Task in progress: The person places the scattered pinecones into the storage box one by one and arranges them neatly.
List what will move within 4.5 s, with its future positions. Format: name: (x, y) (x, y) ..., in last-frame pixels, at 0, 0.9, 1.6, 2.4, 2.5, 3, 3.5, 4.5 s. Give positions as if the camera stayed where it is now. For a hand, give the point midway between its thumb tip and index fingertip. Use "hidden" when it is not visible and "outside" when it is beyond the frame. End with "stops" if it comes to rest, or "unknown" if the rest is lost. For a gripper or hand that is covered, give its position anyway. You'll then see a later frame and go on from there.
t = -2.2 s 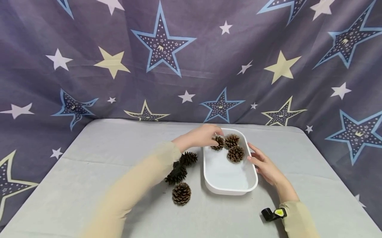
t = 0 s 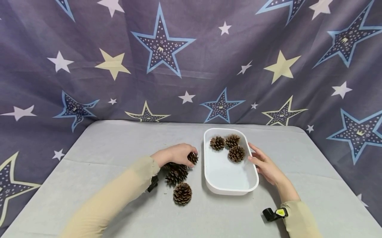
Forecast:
brown pinecone: (190, 158) (192, 152) (195, 144) (209, 135) (212, 135) (220, 136) (225, 142) (223, 146)
left hand: (192, 159) (193, 153) (197, 144) (211, 135) (214, 135) (223, 138) (226, 142) (223, 146)

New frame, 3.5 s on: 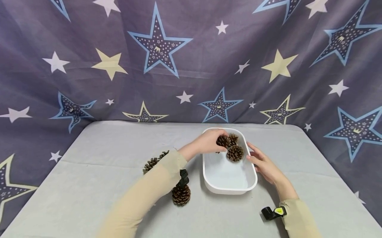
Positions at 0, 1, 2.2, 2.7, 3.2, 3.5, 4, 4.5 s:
brown pinecone: (223, 141) (222, 146) (220, 150) stops
left hand: (224, 142) (221, 145) (218, 147) (220, 147) (215, 145) (209, 146) (192, 145) (178, 147)

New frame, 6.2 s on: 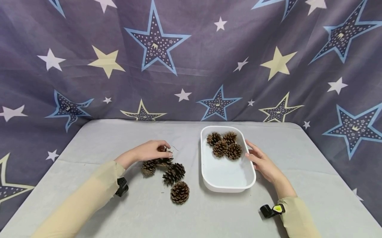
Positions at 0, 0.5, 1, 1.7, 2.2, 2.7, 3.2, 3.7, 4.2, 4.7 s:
brown pinecone: (165, 157) (166, 153) (167, 148) (179, 141) (192, 138) (204, 139) (220, 147) (225, 151) (231, 156) (233, 160)
left hand: (168, 151) (169, 149) (170, 148) (181, 141) (193, 139) (205, 140) (220, 147) (226, 151) (231, 155) (233, 160)

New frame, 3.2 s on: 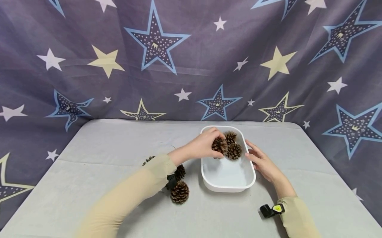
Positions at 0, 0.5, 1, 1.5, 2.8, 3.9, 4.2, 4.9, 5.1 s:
brown pinecone: (220, 146) (225, 150) (231, 156) (232, 160) (235, 165) stops
left hand: (220, 147) (226, 151) (230, 154) (233, 160) (235, 164) (235, 162) (232, 159) (215, 147) (208, 146)

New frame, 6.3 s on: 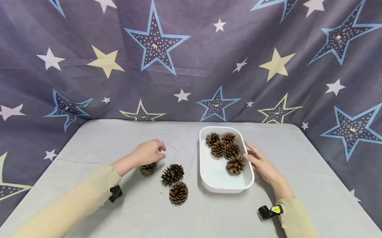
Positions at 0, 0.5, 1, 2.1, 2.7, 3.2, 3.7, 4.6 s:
brown pinecone: (148, 167) (148, 167) (149, 166) (151, 158) (161, 152) (175, 149) (189, 146) (215, 148)
left hand: (162, 154) (152, 159) (153, 161) (156, 155) (167, 149) (179, 146) (193, 143) (216, 146)

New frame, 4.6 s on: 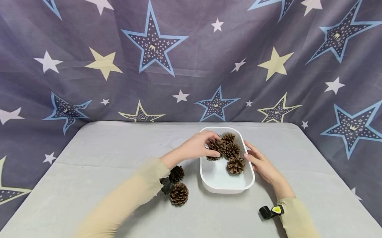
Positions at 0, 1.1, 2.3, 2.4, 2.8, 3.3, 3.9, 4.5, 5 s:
brown pinecone: (214, 149) (220, 155) (220, 159) (220, 159) (220, 159) (220, 158) (221, 159) stops
left hand: (216, 146) (222, 153) (219, 159) stops

